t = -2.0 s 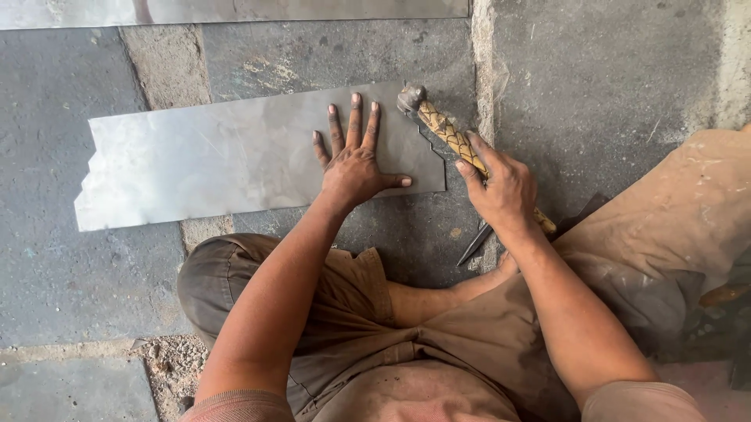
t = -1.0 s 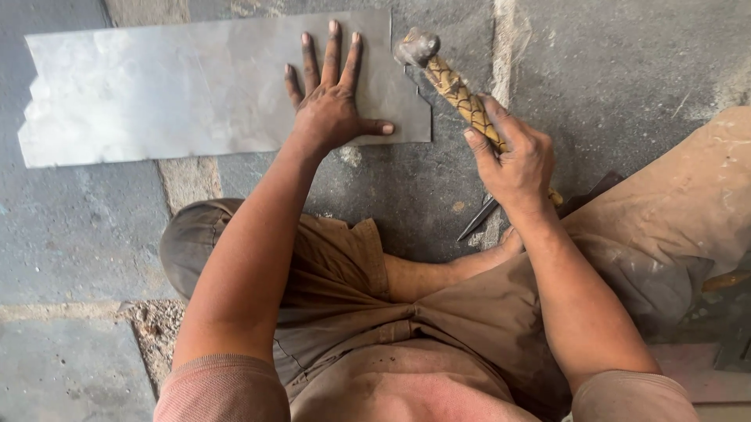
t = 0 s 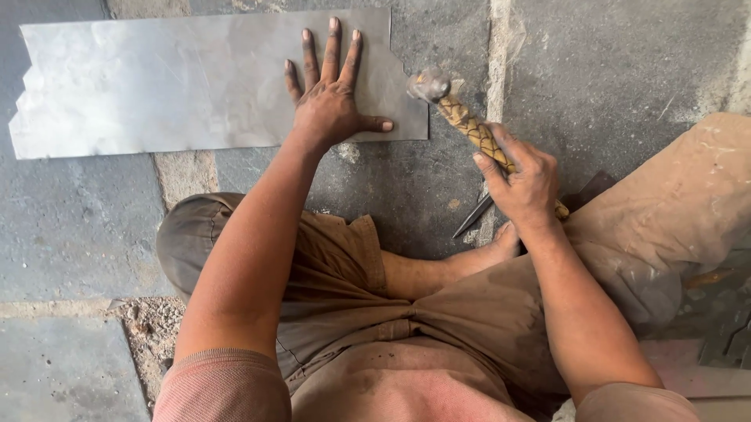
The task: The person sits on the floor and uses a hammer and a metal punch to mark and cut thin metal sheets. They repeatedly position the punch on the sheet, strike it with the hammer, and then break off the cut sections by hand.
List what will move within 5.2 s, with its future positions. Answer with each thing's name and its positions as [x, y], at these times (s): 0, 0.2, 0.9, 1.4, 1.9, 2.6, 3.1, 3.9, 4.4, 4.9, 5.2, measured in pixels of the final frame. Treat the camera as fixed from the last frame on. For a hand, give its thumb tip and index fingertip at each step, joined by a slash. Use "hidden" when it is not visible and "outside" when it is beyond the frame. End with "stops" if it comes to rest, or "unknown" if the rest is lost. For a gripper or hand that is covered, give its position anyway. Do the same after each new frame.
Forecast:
long silver metal sheet with stepped ends: [218, 83] [217, 82] [214, 79] [213, 78] [223, 70] [212, 75] [230, 75] [233, 102] [225, 74] stops
ball-peen hammer with yellow patterned handle: [488, 143] [500, 143] [510, 170] [512, 148] [506, 112] [541, 112] stops
dark steel punch: [473, 217] [473, 217] [473, 217] [473, 217] [473, 217] [473, 217] [473, 217] [473, 217] [473, 217] [478, 203] [450, 165]
left hand: [395, 137]/[357, 32] [395, 137]/[356, 32] [396, 132]/[358, 28] [396, 135]/[358, 29] [390, 124]/[351, 23] [377, 46]/outside [392, 21]/[359, 8] [377, 19]/[350, 13] [353, 23]/outside [379, 79]/[365, 50] [420, 194]/[417, 149]
right hand: [475, 151]/[492, 123] [482, 153]/[502, 123] [496, 176]/[508, 151] [495, 152]/[511, 132] [500, 123]/[522, 110] [435, 137]/[450, 113] [424, 140]/[439, 112] [424, 226]/[408, 193] [489, 126]/[495, 117] [475, 182]/[498, 157] [429, 176]/[447, 142]

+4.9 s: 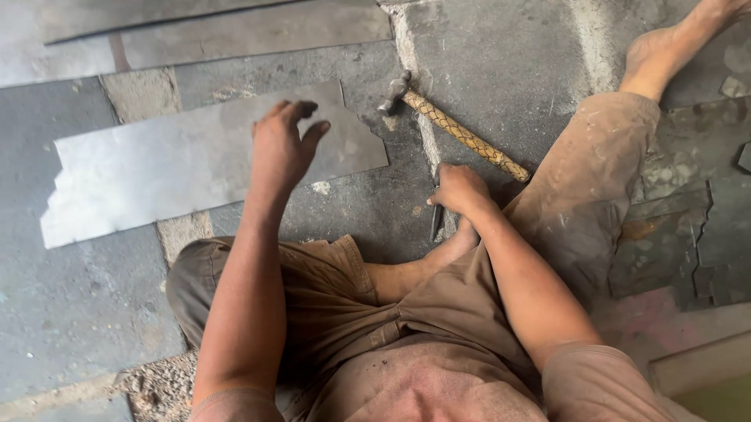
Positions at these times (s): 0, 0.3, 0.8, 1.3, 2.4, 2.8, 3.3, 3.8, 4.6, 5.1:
ball-peen hammer with yellow patterned handle: [460, 132] [460, 132] [444, 128] [438, 98] stops
dark steel punch: [437, 215] [401, 179] [310, 190] [299, 207] [288, 199] [230, 188] [236, 171] [281, 172] [276, 161] [289, 178]
brown perforated metal template: hidden hidden hidden [474, 208] [495, 186] [389, 172] [320, 135] [320, 135] [331, 157] [321, 145]
left hand: [329, 128]/[315, 111] [384, 211]/[372, 178] [312, 173]/[322, 179] [298, 185]/[307, 188] [293, 165]/[311, 171] [230, 156]/[254, 157] [255, 167]/[245, 170] [289, 181]/[277, 178] [291, 187]/[284, 151] [281, 198]/[291, 157]
right hand: [430, 201]/[443, 178] [387, 195]/[394, 167] [493, 154]/[493, 153] [496, 174]/[507, 141] [520, 159]/[533, 141] [410, 151]/[405, 136] [391, 180]/[398, 164] [356, 198]/[381, 175] [378, 217]/[380, 164] [386, 195]/[379, 158]

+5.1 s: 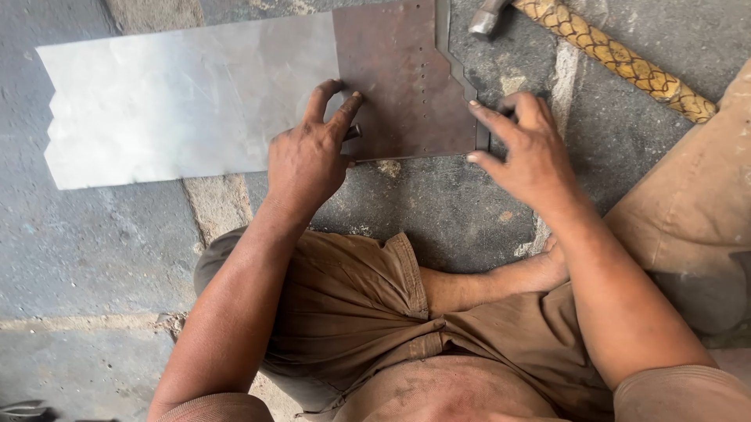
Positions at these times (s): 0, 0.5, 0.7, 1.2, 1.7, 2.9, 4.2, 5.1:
ball-peen hammer with yellow patterned handle: [604, 49] [604, 49] [604, 49] [604, 49] [604, 49] [604, 49] [604, 49] [563, 51]
dark steel punch: [351, 132] [362, 145] [348, 135] [341, 116] [338, 116] [330, 114] [332, 118] [344, 82]
left hand: [336, 150]/[356, 97] [332, 147]/[359, 111] [343, 141]/[359, 107] [345, 147]/[343, 77] [347, 150]/[343, 78] [339, 148]/[339, 72] [341, 152]/[342, 79] [344, 124]/[350, 53]
right hand: [468, 163]/[474, 111] [478, 162]/[477, 112] [479, 163]/[477, 112] [481, 162]/[485, 107] [482, 161]/[478, 112] [479, 158]/[477, 112] [476, 159]/[478, 111] [578, 122]/[606, 106]

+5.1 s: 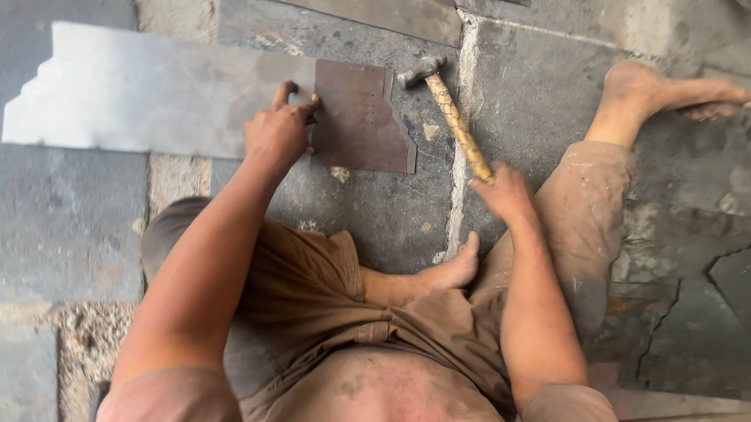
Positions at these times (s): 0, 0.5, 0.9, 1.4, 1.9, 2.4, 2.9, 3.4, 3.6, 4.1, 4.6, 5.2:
ball-peen hammer with yellow patterned handle: [459, 131] [411, 299] [400, 351] [402, 333] [434, 294] [453, 287] [446, 299] [444, 298] [455, 284] [556, 266] [469, 218] [461, 187]
dark steel punch: [310, 120] [324, 106] [323, 103] [318, 108] [308, 105] [341, 144] [350, 147] [346, 145] [347, 146] [367, 152] [345, 131] [353, 125]
left hand: [304, 151]/[318, 101] [312, 122]/[326, 94] [315, 120]/[325, 96] [310, 122]/[324, 97] [317, 108]/[305, 110] [357, 146]/[349, 138] [359, 152]/[349, 147] [354, 149]/[343, 143] [355, 149]/[344, 143] [371, 161]/[360, 142] [357, 140]/[349, 135] [363, 134]/[353, 126]
right hand: [470, 182]/[487, 175] [442, 325]/[438, 302] [446, 346]/[430, 311] [434, 339]/[421, 301] [439, 333]/[424, 297] [435, 319]/[417, 281] [431, 319]/[417, 291] [430, 335]/[429, 286] [439, 333]/[451, 278] [484, 316]/[517, 277] [458, 282]/[478, 241] [461, 273]/[475, 232]

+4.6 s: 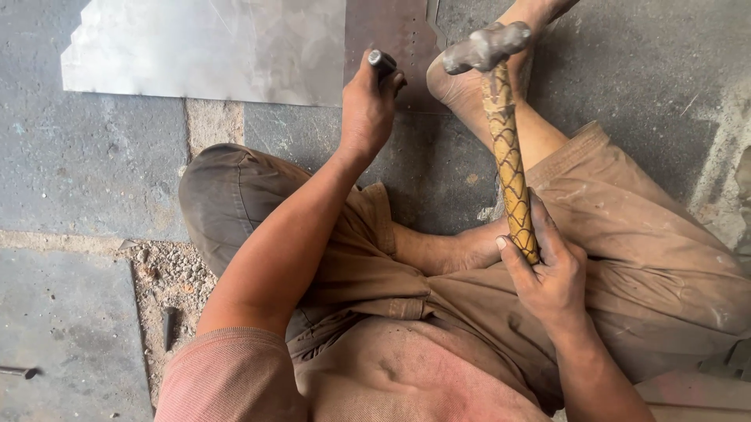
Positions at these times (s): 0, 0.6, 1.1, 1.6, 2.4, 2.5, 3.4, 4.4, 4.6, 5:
ball-peen hammer with yellow patterned handle: [510, 164] [520, 144] [640, 173] [517, 130] [584, 153] [508, 138] [540, 119] [611, 143] [623, 154] [478, 119]
dark steel punch: [383, 64] [393, 57] [406, 64] [391, 44] [402, 50] [414, 54] [393, 37] [398, 37] [398, 38] [417, 46]
left hand: [397, 75]/[388, 69] [404, 68]/[393, 58] [412, 75]/[401, 50] [404, 57]/[393, 49] [410, 62]/[400, 39] [413, 66]/[406, 40] [403, 46]/[392, 39] [407, 49]/[397, 37] [408, 51]/[398, 34] [413, 59]/[411, 33]
right hand: [503, 240]/[532, 193] [508, 230]/[530, 183] [555, 229]/[585, 194] [512, 207]/[539, 159] [528, 218]/[562, 173] [507, 205]/[531, 161] [521, 205]/[550, 157] [544, 225]/[573, 185] [548, 229]/[584, 187] [497, 193]/[519, 147]

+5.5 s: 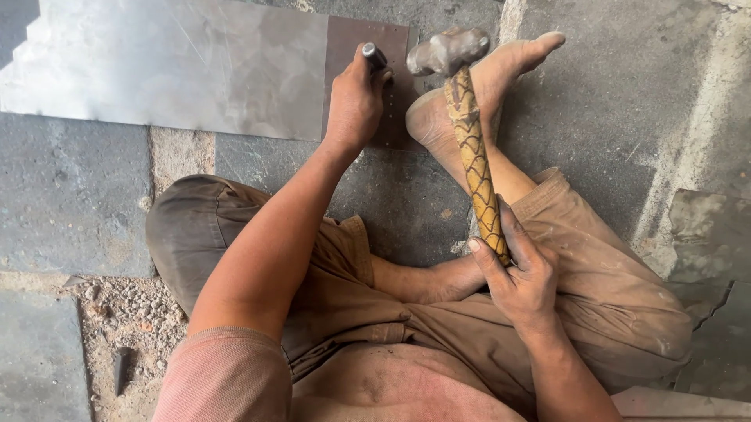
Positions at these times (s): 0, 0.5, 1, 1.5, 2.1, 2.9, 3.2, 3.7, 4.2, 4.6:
ball-peen hammer with yellow patterned handle: [476, 170] [592, 182] [470, 152] [495, 148] [461, 142] [524, 125] [580, 141] [482, 131] [677, 103] [568, 77]
dark steel punch: [375, 57] [381, 61] [377, 53] [375, 48] [397, 62] [373, 35] [375, 36] [380, 29] outside [400, 9]
left hand: [384, 69]/[374, 63] [387, 74]/[377, 58] [387, 68]/[379, 55] [383, 60]/[374, 53] [396, 77]/[390, 50] [381, 47]/[371, 38] [383, 51]/[375, 41] [391, 46]/[383, 32] [390, 14]/[381, 6] [400, 26]/[393, 1]
right hand: [477, 242]/[502, 201] [527, 255]/[558, 216] [474, 219]/[500, 180] [488, 232]/[517, 187] [475, 209]/[500, 169] [500, 219]/[529, 173] [521, 224]/[556, 176] [480, 205]/[507, 166] [563, 206]/[602, 159] [517, 163]/[537, 130]

